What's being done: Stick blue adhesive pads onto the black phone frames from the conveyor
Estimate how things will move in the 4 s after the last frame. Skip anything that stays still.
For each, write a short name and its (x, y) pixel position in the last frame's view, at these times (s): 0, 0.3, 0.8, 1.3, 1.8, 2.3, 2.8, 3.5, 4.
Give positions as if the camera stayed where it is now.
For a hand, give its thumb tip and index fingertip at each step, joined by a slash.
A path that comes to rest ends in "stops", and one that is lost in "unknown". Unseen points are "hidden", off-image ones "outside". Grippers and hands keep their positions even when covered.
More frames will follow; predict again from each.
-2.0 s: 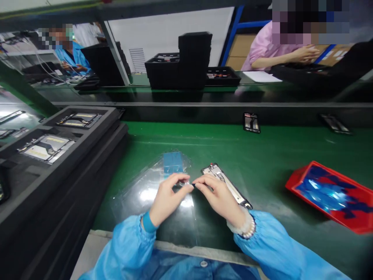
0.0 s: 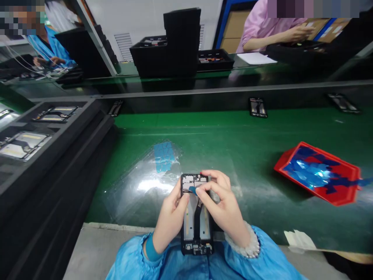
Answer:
black phone frame: (196, 214) (196, 221) (197, 222) (197, 219) (199, 219) (200, 218) (201, 218) (200, 211) (197, 212)
left hand: (189, 193)/(187, 175) (191, 195)/(187, 177) (192, 196)/(188, 178) (192, 193)/(196, 184) (190, 192)/(193, 188) (188, 193)/(190, 190) (189, 193)/(190, 189) (189, 195)/(190, 187) (186, 193)/(187, 179)
right hand: (200, 187)/(201, 194) (196, 188)/(198, 196) (195, 189)/(198, 198) (196, 189)/(197, 199) (201, 193)/(197, 197) (200, 194)/(196, 198) (198, 195)/(196, 199) (195, 190)/(207, 167) (196, 189)/(202, 181)

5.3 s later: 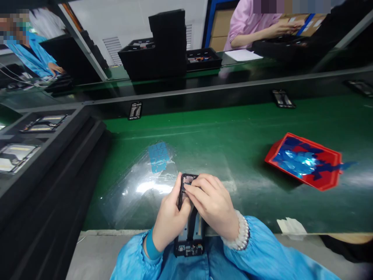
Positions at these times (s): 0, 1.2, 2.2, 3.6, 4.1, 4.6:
black phone frame: (190, 216) (186, 203) (206, 100) stops
black phone frame: (135, 110) (135, 110) (145, 104) (206, 180) stops
blue adhesive pad: hidden hidden hidden (165, 161) (172, 161) (181, 185)
left hand: (186, 196)/(180, 172) (175, 181)/(169, 168) (151, 113)/(146, 111) (166, 170)/(165, 159) (164, 169)/(166, 158) (174, 178)/(180, 179)
right hand: (190, 191)/(185, 190) (278, 171)/(271, 156) (199, 113)/(199, 113) (173, 160)/(171, 161) (173, 160)/(173, 165) (189, 191)/(183, 191)

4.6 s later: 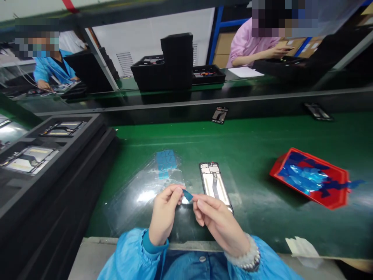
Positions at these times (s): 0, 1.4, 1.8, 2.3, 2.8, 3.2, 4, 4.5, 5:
black phone frame: (215, 186) (199, 225) (199, 226) (201, 226) (203, 228) (202, 225) (203, 220) (200, 222) (198, 221)
blue adhesive pad: (188, 195) (192, 199) stops
left hand: (181, 187)/(185, 188) (192, 204)/(190, 186) (192, 204)/(191, 186) (192, 200)/(193, 189) (193, 200)/(193, 195) (192, 202)/(191, 195) (191, 201)/(189, 191) (190, 201)/(190, 190) (189, 198)/(191, 186)
right hand: (196, 201)/(189, 201) (197, 195)/(198, 204) (198, 195)/(198, 204) (198, 197)/(198, 205) (199, 200)/(198, 207) (200, 202)/(197, 206) (198, 195)/(201, 181) (201, 203)/(198, 189) (198, 197)/(200, 193)

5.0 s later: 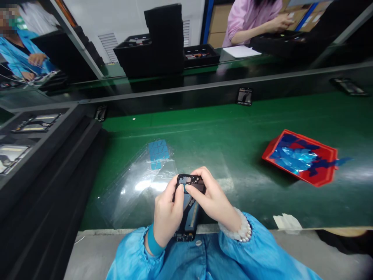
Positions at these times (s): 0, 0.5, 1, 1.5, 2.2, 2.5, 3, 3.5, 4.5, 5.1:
black phone frame: (189, 208) (182, 209) (183, 214) (180, 209) (184, 213) (181, 223) (159, 197) (191, 107) (196, 106) (196, 106)
blue adhesive pad: (184, 188) (179, 182) hidden hidden hidden hidden hidden hidden hidden hidden
left hand: (180, 187)/(182, 175) (182, 192)/(178, 171) (184, 193)/(179, 174) (176, 187)/(169, 170) (183, 194)/(177, 177) (180, 194)/(175, 176) (168, 181)/(162, 162) (155, 169)/(153, 154) (170, 172)/(171, 172) (165, 178)/(168, 179)
right hand: (189, 185)/(190, 180) (189, 184)/(185, 178) (185, 183)/(182, 184) unknown

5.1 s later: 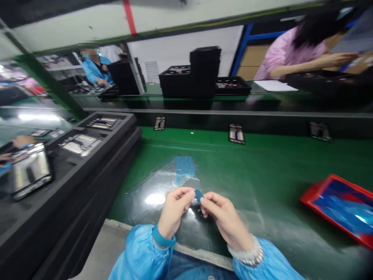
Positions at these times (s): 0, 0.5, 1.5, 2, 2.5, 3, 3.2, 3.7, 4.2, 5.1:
black phone frame: (160, 123) (160, 123) (166, 122) (180, 178) (219, 216) (222, 221) (222, 221) (224, 218) (230, 217) (233, 218)
blue adhesive pad: (198, 195) (191, 179) (200, 170) (205, 166) (217, 200) (210, 201) stops
left hand: (197, 191)/(197, 194) (176, 184)/(169, 170) unknown
right hand: (201, 198)/(205, 208) (189, 181)/(194, 184) (164, 128)/(168, 125) (204, 204)/(202, 168) (225, 199)/(224, 205) (217, 200)/(218, 208) (216, 200)/(218, 210) (217, 201)/(220, 210) (220, 203)/(220, 210) (220, 203)/(222, 210)

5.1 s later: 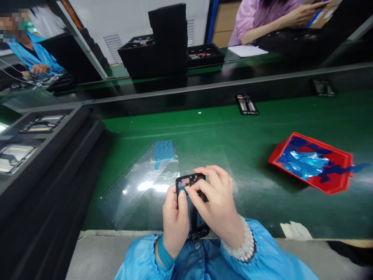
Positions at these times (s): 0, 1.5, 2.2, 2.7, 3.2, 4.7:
black phone frame: (193, 208) (193, 210) (189, 215) (191, 217) (185, 206) (185, 227)
blue adhesive pad: (183, 190) hidden (181, 188) (184, 187) (319, 150) hidden
left hand: (182, 190)/(185, 183) (184, 194)/(186, 177) (176, 192)/(178, 174) (179, 193)/(180, 176) (166, 185)/(166, 172) (174, 197)/(177, 180)
right hand: (191, 187)/(193, 193) (188, 186)/(192, 169) (185, 195)/(182, 193) (188, 189)/(186, 190) (331, 138)/(332, 153) (191, 202)/(178, 197)

